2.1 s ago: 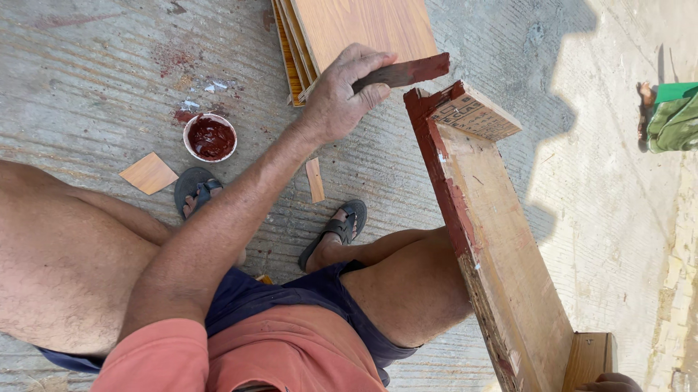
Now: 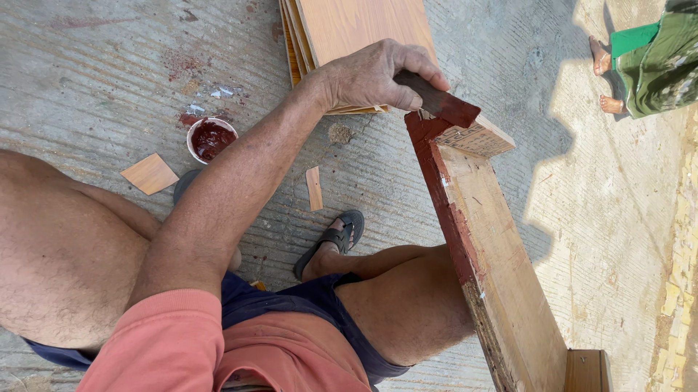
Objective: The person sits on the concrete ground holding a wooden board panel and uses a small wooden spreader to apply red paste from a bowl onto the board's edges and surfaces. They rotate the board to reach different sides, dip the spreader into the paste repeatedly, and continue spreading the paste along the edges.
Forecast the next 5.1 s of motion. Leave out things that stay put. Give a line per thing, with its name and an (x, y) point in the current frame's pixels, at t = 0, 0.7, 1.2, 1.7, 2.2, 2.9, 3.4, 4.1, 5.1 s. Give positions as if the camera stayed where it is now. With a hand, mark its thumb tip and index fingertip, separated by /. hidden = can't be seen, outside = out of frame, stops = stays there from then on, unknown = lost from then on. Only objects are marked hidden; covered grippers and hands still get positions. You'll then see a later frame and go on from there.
plywood panel with end pieces: hidden hidden (491, 270) (468, 283) (458, 287) (464, 281) (472, 285) (475, 283) (484, 285)
flat paste-covered spreader: (438, 100) (415, 112) (362, 141) (423, 130) (433, 142) (390, 139) (404, 187) (406, 175) (418, 259)
left hand: (416, 109)/(439, 85) (406, 128)/(410, 99) (359, 153)/(361, 131) (402, 141)/(420, 127) (414, 147)/(434, 137) (375, 146)/(375, 135) (389, 196)/(400, 183) (397, 198)/(404, 171) (399, 265)/(415, 243)

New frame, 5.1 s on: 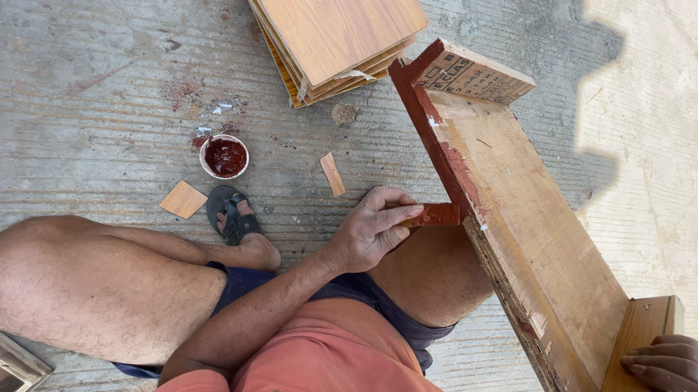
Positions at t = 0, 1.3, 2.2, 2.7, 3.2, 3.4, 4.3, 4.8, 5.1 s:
flat paste-covered spreader: (423, 216) (429, 217) (473, 260) (438, 238) (432, 215) (436, 235) (463, 204) (426, 195) (435, 245)
left hand: (406, 226)/(417, 200) (415, 236)/(425, 205) (443, 265)/(462, 237) (417, 254)/(434, 231) (414, 237)/(428, 213) (413, 245)/(428, 221) (439, 231)/(454, 203) (409, 214)/(421, 188) (413, 256)/(431, 231)
right hand: (631, 383)/(634, 370) outside/(645, 380) outside/(645, 377) outside/(642, 378) outside/(642, 379) stops

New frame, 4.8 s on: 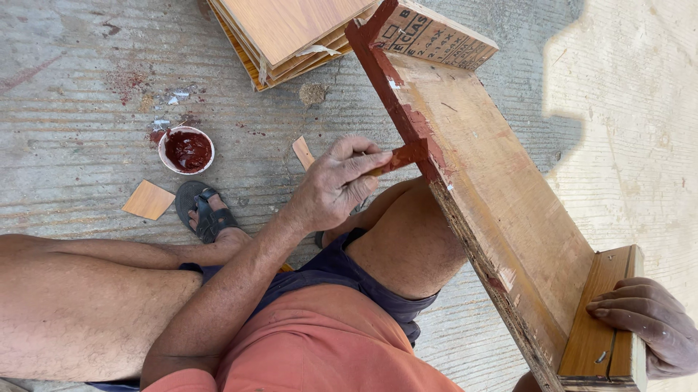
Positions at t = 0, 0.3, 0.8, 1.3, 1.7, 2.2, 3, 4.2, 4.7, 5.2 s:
flat paste-covered spreader: (393, 161) (406, 210) (407, 192) (409, 196) (424, 180) (417, 189) (415, 168) (343, 73) (355, 28) (363, 35)
left hand: (378, 182)/(387, 155) (385, 223)/(400, 196) (389, 212)/(400, 188) (393, 221)/(404, 192) (412, 214)/(418, 181) (394, 198)/(406, 190) (406, 176)/(403, 166) (335, 89)/(337, 86) (349, 36)/(350, 10) (351, 39)/(361, 22)
right hand: (597, 353)/(603, 313) (595, 354)/(604, 313) (595, 349)/(603, 309) (588, 346)/(603, 316) (600, 323)/(603, 311) (611, 316)/(606, 305) (605, 312)/(603, 305) (602, 319)/(594, 300) (584, 330)/(589, 307) (583, 335)/(580, 310)

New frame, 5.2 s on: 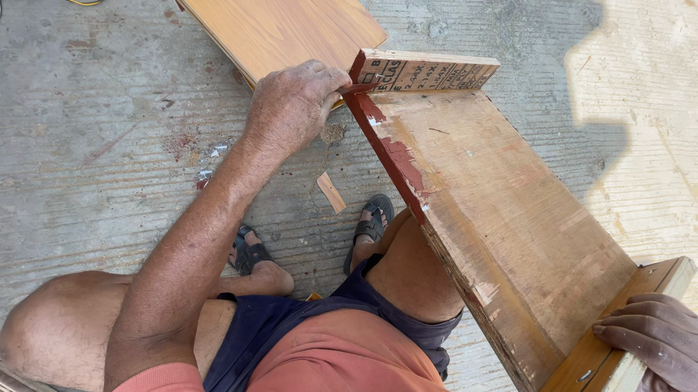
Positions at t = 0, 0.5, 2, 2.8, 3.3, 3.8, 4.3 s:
plywood panel with end pieces: (505, 216) (504, 217) (550, 233) (531, 199) (535, 212) (531, 213) (518, 206)
flat paste-covered spreader: (347, 90) (378, 157) (319, 177) (538, 248) (531, 291) (538, 298) (495, 262)
left hand: (337, 95)/(344, 81) (354, 157)/(371, 155) (309, 194)/(310, 184) (518, 350)/(529, 277) (496, 356)/(523, 310) (507, 365)/(532, 318) (493, 343)/(497, 292)
right hand: (608, 356)/(604, 328) (577, 374)/(594, 332) (513, 364)/(551, 326) (502, 361)/(534, 309) (532, 278)/(519, 263) (507, 176)/(514, 153) (503, 171)/(504, 144)

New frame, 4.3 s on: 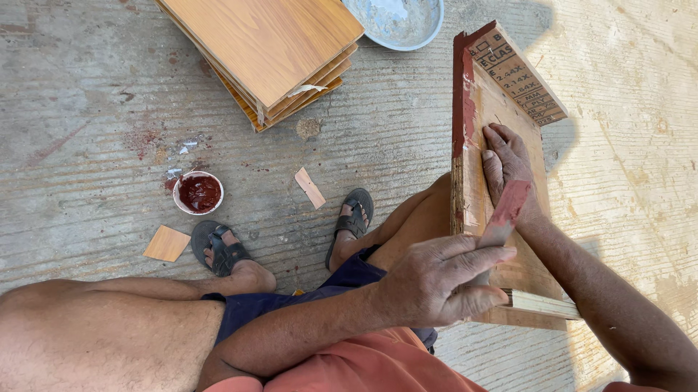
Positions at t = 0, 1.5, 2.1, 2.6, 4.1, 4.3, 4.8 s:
plywood panel with end pieces: (507, 180) (488, 163) (491, 178) (489, 167) (498, 181) (494, 182) (489, 178)
flat paste-covered spreader: (497, 229) (165, 148) hidden hidden (241, 151) (310, 155) (411, 155)
left hand: (499, 303)/(501, 255) (166, 163)/(159, 148) (184, 181)/(185, 179) (199, 186)/(199, 180) (244, 162)/(239, 148) (309, 168)/(307, 153) (402, 163)/(411, 152)
right hand: (486, 152)/(486, 127) (481, 144)/(471, 128) (484, 145)/(472, 140) (481, 144)/(478, 122) stops

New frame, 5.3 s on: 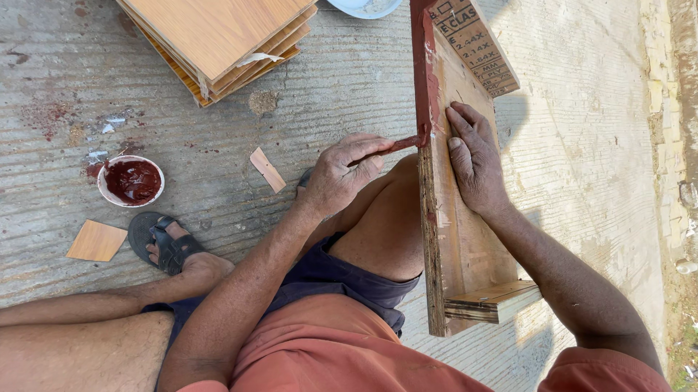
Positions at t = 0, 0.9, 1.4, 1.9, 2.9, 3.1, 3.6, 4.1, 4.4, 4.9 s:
flat paste-covered spreader: (387, 149) (398, 228) (396, 138) (392, 148) (405, 193) (391, 157) (401, 166) (419, 237) (414, 185) (420, 163)
left hand: (381, 163)/(386, 145) (389, 243)/(399, 222) (388, 159)/(392, 136) (387, 163)/(395, 146) (392, 211)/(403, 191) (388, 175)/(396, 153) (390, 177)/(401, 161) (396, 243)/(413, 227) (400, 205)/(411, 181) (404, 185)/(413, 166)

